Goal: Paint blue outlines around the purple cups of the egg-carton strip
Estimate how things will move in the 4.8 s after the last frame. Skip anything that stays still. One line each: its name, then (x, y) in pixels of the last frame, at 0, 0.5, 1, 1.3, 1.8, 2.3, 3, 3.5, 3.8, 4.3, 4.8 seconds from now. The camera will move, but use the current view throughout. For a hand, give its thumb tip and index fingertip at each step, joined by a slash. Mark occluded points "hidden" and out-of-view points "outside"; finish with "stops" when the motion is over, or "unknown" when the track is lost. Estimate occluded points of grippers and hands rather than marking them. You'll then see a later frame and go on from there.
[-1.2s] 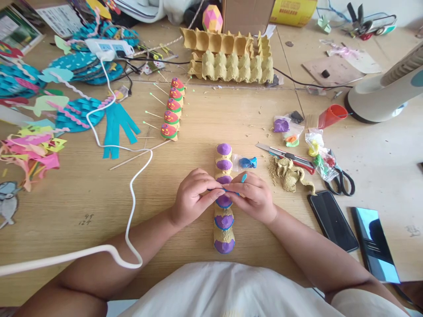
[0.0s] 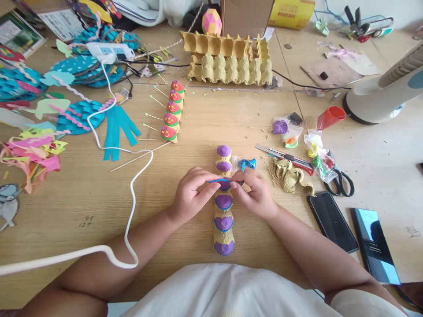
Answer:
slim blue sculpting tool: (243, 167) (243, 162) (244, 161) (243, 162) (244, 162) (244, 161) (246, 159) stops
left hand: (219, 182)/(222, 180) (215, 173)/(219, 170) (215, 172)/(217, 173) (215, 172)/(217, 173) (214, 172)/(216, 173) (214, 172)/(216, 171) (212, 171)/(213, 170) stops
right hand: (230, 182)/(229, 185) (229, 175)/(227, 174) (231, 174)/(227, 172) (231, 174)/(227, 172) (231, 174)/(228, 172) (232, 174)/(228, 171) (235, 174)/(231, 170) (236, 172)/(235, 173) (236, 172)/(233, 173) stops

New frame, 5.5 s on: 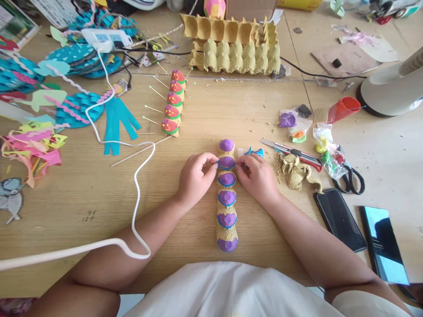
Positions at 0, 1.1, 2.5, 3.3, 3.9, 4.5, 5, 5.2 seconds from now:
left hand: (214, 164)/(217, 162) (214, 165)/(218, 164) (217, 163)/(229, 170) (217, 166)/(227, 170) (225, 175)/(226, 168) (225, 173)/(224, 170) stops
right hand: (238, 165)/(235, 166) (238, 168)/(234, 166) (240, 168)/(235, 168) (233, 179)/(232, 168) (235, 173)/(233, 168) (232, 178)/(231, 168) (234, 172)/(231, 170) (234, 172)/(230, 170)

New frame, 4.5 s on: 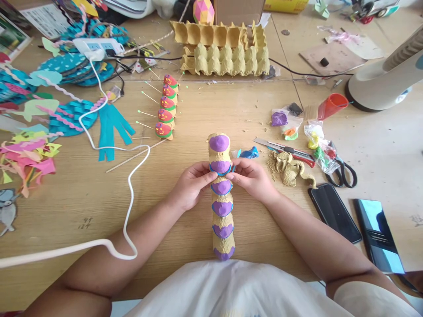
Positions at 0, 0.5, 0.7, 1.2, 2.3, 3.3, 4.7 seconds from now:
right hand: (225, 177)/(224, 168) (227, 172)/(225, 170) (227, 171)/(224, 170) (224, 175)/(224, 168) (229, 173)/(227, 172) (232, 172)/(231, 174) (235, 167)/(231, 173)

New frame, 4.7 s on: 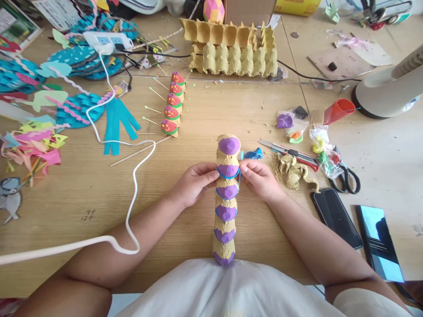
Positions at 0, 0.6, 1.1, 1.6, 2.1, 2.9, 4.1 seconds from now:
egg-carton strip with purple cups: (227, 201) (224, 189) (223, 187) (222, 190) (222, 193) (225, 193) (225, 196)
thin blue clay string: (227, 178) (224, 168) (222, 165) (223, 166) stops
slim blue sculpting tool: (241, 172) (243, 161) (257, 156) (251, 164) (252, 167) (250, 171) (250, 171)
left hand: (219, 172)/(220, 169) (219, 168)/(220, 162) (218, 165)/(218, 159) (218, 165)/(218, 159) (219, 166)/(219, 161) stops
right hand: (240, 167)/(234, 173) (238, 164)/(236, 158) (255, 153)/(244, 159) (241, 167)/(237, 165) (233, 170)/(234, 170) stops

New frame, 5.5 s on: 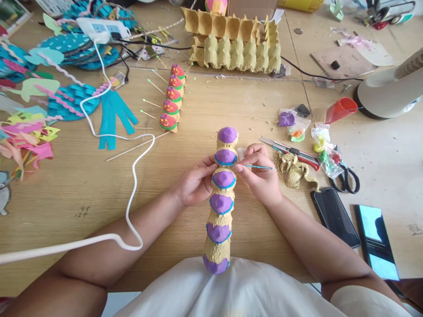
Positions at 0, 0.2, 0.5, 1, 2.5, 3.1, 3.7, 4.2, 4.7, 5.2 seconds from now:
egg-carton strip with purple cups: (222, 197) (221, 197) (220, 199) (218, 198) (217, 201) stops
right hand: (234, 165)/(239, 168) (237, 165)/(241, 167) (237, 161)/(241, 164) (239, 164)/(242, 167) (243, 161)/(247, 163) stops

